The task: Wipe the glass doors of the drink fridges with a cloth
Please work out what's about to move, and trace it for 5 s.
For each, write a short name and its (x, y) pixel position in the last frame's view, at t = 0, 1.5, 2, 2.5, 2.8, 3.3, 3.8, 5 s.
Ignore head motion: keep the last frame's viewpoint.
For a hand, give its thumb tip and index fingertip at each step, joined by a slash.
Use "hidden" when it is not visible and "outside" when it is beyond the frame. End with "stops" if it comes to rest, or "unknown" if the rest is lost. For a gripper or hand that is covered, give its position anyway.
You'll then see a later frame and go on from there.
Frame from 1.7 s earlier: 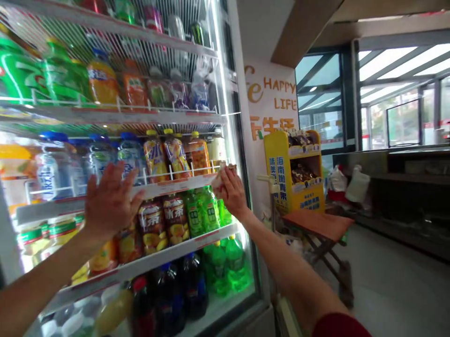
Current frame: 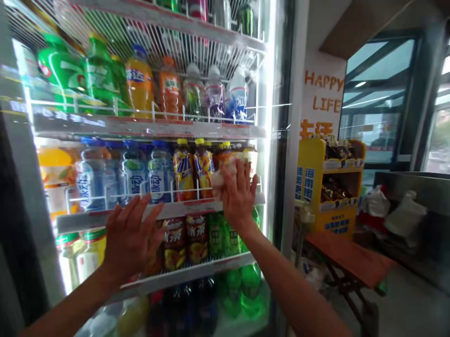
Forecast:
small whitish cloth: (225, 175) outside outside outside outside outside outside outside
right hand: (223, 191)/(220, 173) outside outside outside outside outside outside outside

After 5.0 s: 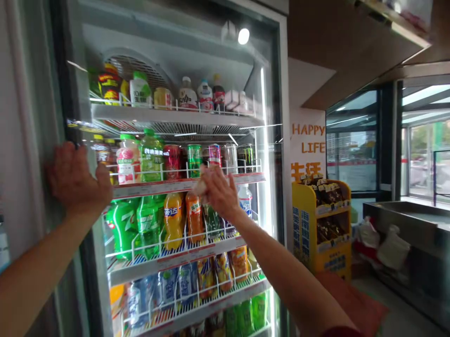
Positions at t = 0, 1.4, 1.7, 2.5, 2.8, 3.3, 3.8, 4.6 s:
small whitish cloth: (202, 183) (215, 170) (194, 166) (91, 144) (161, 169) (159, 154) (195, 179) (175, 176)
left hand: (109, 166)/(84, 145) (206, 176)/(212, 163) unknown
right hand: (215, 183)/(212, 163) (249, 171)/(251, 156) (251, 173)/(255, 158) (253, 175)/(255, 161) (253, 176)/(255, 162) (246, 178)/(246, 163) (244, 178)/(241, 164) (244, 178)/(242, 165)

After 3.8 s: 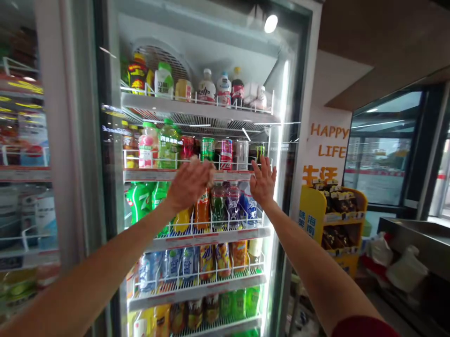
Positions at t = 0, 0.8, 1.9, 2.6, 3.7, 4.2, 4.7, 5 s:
small whitish cloth: (206, 171) (188, 166) (134, 132) (226, 187) (191, 160) (217, 186) (203, 179) (203, 175)
left hand: (195, 178)/(201, 163) (183, 177)/(184, 161) (158, 151)/(148, 132) (208, 185)/(216, 170) (192, 175)/(189, 155) (198, 185)/(203, 170) (190, 183)/(193, 167) (191, 182)/(192, 165)

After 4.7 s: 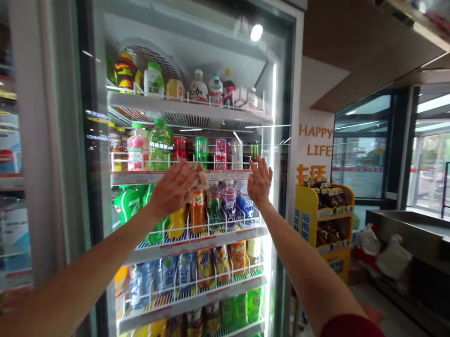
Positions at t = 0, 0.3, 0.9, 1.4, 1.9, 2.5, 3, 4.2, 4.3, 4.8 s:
small whitish cloth: (199, 178) (199, 175) (158, 158) (123, 147) (163, 156) (244, 157) (268, 160) (263, 164) (209, 180) (215, 182)
left hand: (186, 183)/(189, 166) (186, 182)/(187, 164) (168, 175)/(164, 155) (152, 167)/(138, 144) (171, 170)/(164, 148) (153, 193)/(151, 172) stops
right hand: (252, 175)/(250, 162) (252, 175)/(250, 162) (252, 175)/(250, 162) (252, 176)/(250, 162) (243, 175)/(241, 159) (238, 164)/(237, 151) (251, 168)/(256, 155) (251, 173)/(260, 159) (225, 181)/(225, 164) (224, 183)/(223, 165)

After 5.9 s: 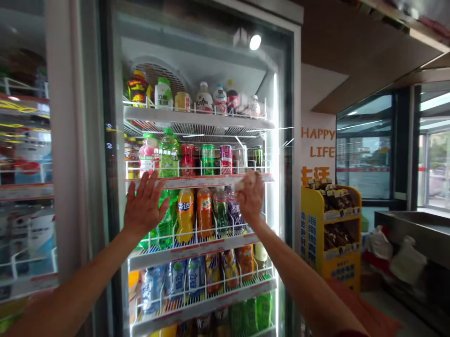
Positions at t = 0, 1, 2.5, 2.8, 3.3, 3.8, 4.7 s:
small whitish cloth: (243, 185) (255, 179) (230, 187) (262, 168) (216, 187) (222, 191) (265, 179)
right hand: (250, 191)/(253, 176) (249, 186)/(253, 170) (240, 189)/(241, 174) (251, 181)/(259, 165) (232, 186)/(233, 169) (232, 193)/(230, 177) (253, 187)/(260, 172)

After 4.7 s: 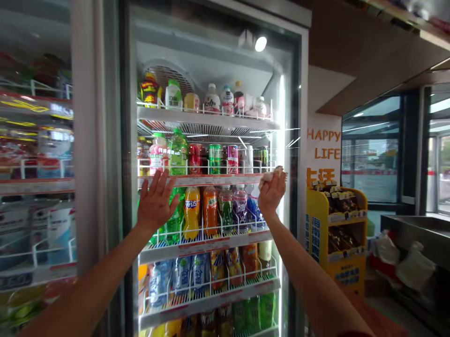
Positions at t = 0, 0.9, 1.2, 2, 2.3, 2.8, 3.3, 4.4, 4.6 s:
small whitish cloth: (270, 178) (190, 165) (222, 186) (225, 197) (206, 186) (210, 192) (185, 160) (236, 198) (209, 166)
left hand: (176, 195)/(175, 176) (200, 179)/(200, 171) (215, 192)/(220, 177) (211, 203)/(220, 190) (196, 194)/(201, 180) (196, 197)/(204, 183) (194, 180)/(196, 163) (228, 208)/(241, 197) (213, 182)/(216, 166)

